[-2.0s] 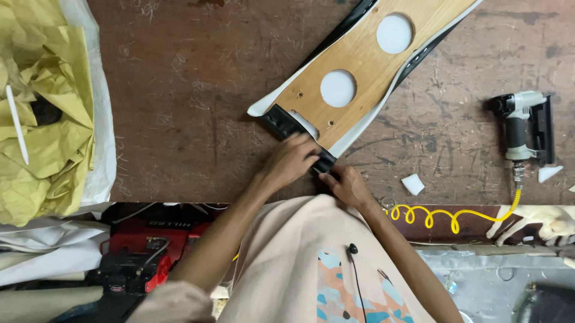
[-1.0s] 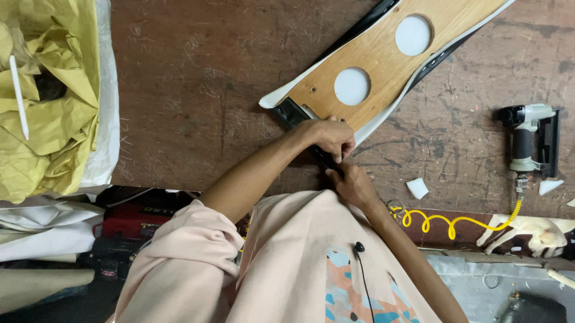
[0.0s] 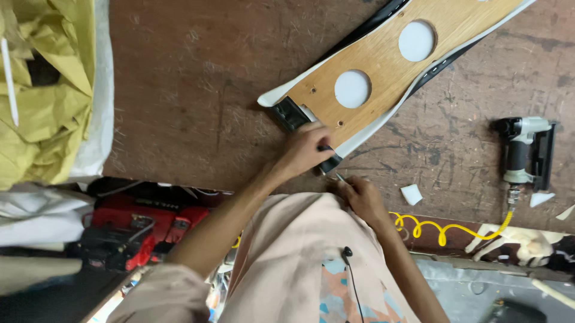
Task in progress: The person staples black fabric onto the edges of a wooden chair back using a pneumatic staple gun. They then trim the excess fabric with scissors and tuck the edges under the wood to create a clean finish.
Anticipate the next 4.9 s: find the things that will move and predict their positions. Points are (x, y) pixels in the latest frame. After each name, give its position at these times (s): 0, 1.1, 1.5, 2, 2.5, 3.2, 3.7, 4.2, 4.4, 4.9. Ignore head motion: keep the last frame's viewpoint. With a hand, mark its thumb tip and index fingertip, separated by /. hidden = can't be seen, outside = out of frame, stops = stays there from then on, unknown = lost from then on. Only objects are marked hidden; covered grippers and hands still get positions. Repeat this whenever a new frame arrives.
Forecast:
wooden chair back with round holes: (386, 65) (413, 44) (420, 45) (426, 39) (419, 39) (415, 39) (407, 36) (417, 32) (416, 33) (423, 31)
metal scissors: (355, 188) (396, 152) (403, 136) (401, 126) (402, 124) (402, 121) (393, 132) (403, 122) stops
left hand: (331, 153)/(325, 146) (334, 158)/(329, 147) (340, 165)/(341, 156) (347, 170)/(346, 164) (344, 169)/(343, 163) (344, 172)/(344, 166) (331, 167)/(329, 162) (348, 172)/(347, 168) (348, 174)/(346, 169) (341, 170)/(336, 164)
right hand: (342, 182)/(342, 187) (358, 149)/(364, 145) (356, 148)/(362, 140) (363, 149)/(354, 143) (360, 148)/(355, 140) (365, 147)/(359, 140) (345, 152)/(346, 143) (370, 146)/(353, 138) (365, 148)/(361, 141) (355, 148)/(360, 139)

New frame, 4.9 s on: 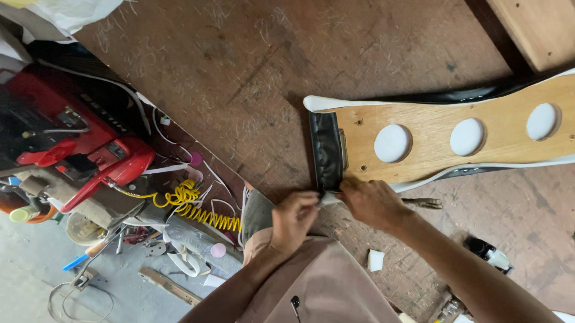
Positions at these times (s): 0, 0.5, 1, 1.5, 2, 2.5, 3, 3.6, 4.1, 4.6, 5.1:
wooden chair back with round holes: (454, 137) (448, 132) (446, 140) (439, 132) (436, 135) (436, 137) (439, 135) (439, 140) (439, 140) (401, 143) (385, 148)
metal scissors: (394, 199) (388, 196) (389, 197) (384, 196) (383, 190) (384, 187) (385, 184) (366, 214) (345, 210) (322, 216) (315, 227)
small white foam offcut: hidden hidden hidden hidden hidden hidden hidden (302, 181) (313, 163) (307, 174) hidden
left hand: (316, 205)/(315, 197) (313, 203)/(314, 199) (305, 199)/(303, 192) (310, 195)/(306, 184) (316, 209)/(319, 201) (315, 211)/(318, 202) (317, 212)/(319, 206) (302, 181)/(297, 180) (310, 168)/(314, 152) (302, 172)/(312, 167) (308, 182)/(309, 173)
right hand: (339, 193)/(346, 187) (331, 193)/(339, 183) (338, 198)/(345, 196) (333, 195)/(333, 190) (331, 192)/(339, 187) (340, 192)/(338, 188) (337, 192)/(338, 186) (332, 198)/(337, 188) (324, 186)/(325, 181) (307, 192)/(307, 186) (303, 198)/(299, 205)

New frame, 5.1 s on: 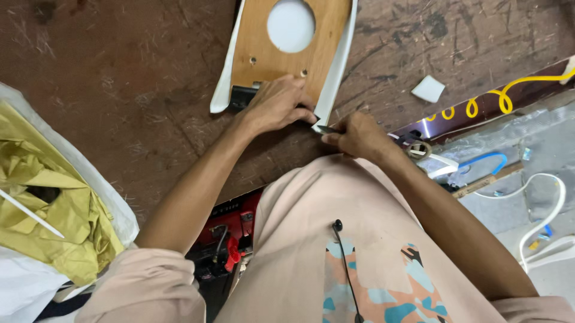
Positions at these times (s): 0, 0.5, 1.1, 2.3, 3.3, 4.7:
wooden chair back with round holes: (289, 47) (278, 58) (267, 55) (268, 57) (270, 56) (274, 16)
metal scissors: (368, 140) (358, 130) (336, 147) (330, 149) (337, 155) (403, 100)
left hand: (313, 125)/(309, 114) (322, 116)/(315, 108) (321, 118)/(316, 108) (322, 120)/(317, 111) (311, 126)/(311, 119) (286, 136)/(287, 126)
right hand: (326, 138)/(337, 141) (318, 132)/(331, 135) (307, 129)/(317, 138) (307, 128)/(312, 133) (308, 130)/(316, 130) (397, 87)/(395, 87)

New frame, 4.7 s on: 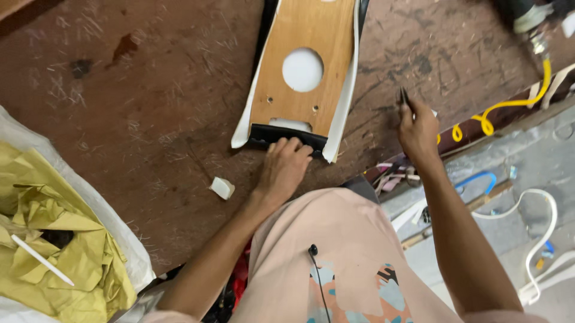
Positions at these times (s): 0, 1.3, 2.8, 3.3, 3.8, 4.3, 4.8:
wooden chair back with round holes: (304, 61) (323, 2) (311, 51) (306, 63) (307, 78) stops
metal scissors: (410, 117) (411, 97) (371, 140) (365, 132) (359, 131) (348, 129) (344, 130)
left hand: (310, 161)/(310, 151) (326, 132)/(330, 121) (330, 122)/(333, 115) (333, 116)/(334, 113) (335, 116)/(335, 111) (338, 114)/(339, 108) (338, 114)/(339, 105)
right hand: (403, 106)/(401, 106) (411, 124)/(419, 104) (392, 164)/(395, 149) (387, 156)/(387, 142) (381, 153)/(379, 141) (370, 151)/(367, 136) (360, 150)/(357, 140)

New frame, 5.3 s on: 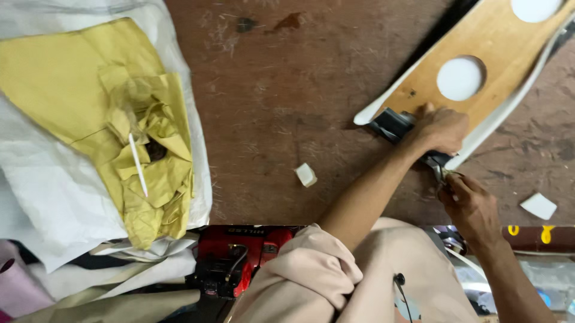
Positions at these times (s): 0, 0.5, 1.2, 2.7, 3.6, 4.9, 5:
wooden chair back with round holes: (467, 72) (480, 66) (491, 55) (565, 40) (436, 83) (340, 143) (336, 146)
metal scissors: (438, 168) (436, 165) (433, 159) (522, 202) (516, 200) (545, 204) (541, 203)
black fabric strip: (406, 135) (410, 135) (412, 130) (254, 95) stops
left hand: (448, 146)/(448, 148) (451, 151)/(457, 152) (460, 151)/(462, 150) (450, 203)/(457, 178) (314, 200)/(316, 191) (352, 189)/(359, 161) (362, 186)/(358, 172)
right hand: (442, 193)/(445, 177) (437, 185)/(441, 169) (433, 180)/(435, 168) (491, 218)/(508, 224) (484, 218)/(502, 222) (549, 196)/(537, 192) (547, 188)/(528, 189)

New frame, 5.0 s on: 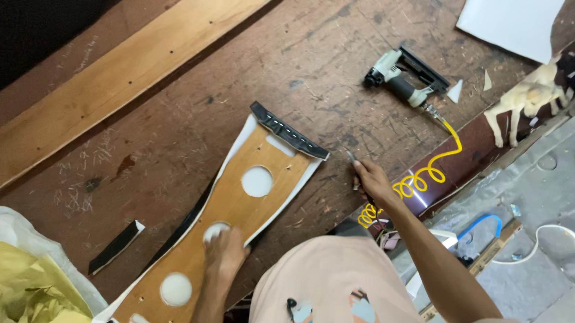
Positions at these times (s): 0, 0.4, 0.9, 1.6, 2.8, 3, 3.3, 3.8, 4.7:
wooden chair back with round holes: (218, 231) (231, 227) (227, 221) (233, 224) (232, 226) (230, 227) (228, 229) (225, 230) (224, 231)
metal scissors: (361, 174) (352, 170) (395, 164) (350, 180) stops
left hand: (247, 250)/(239, 242) (331, 165)/(320, 145) (357, 182)/(365, 172) (317, 159)/(318, 150) (317, 165)/(319, 156) stops
right hand: (354, 164)/(350, 170) (346, 167)/(345, 171) (389, 162)/(388, 169) (332, 169)/(338, 170) (327, 162)/(330, 160) (329, 161)/(330, 161) (329, 163)/(334, 161) (329, 166)/(336, 163) (333, 167)/(336, 165)

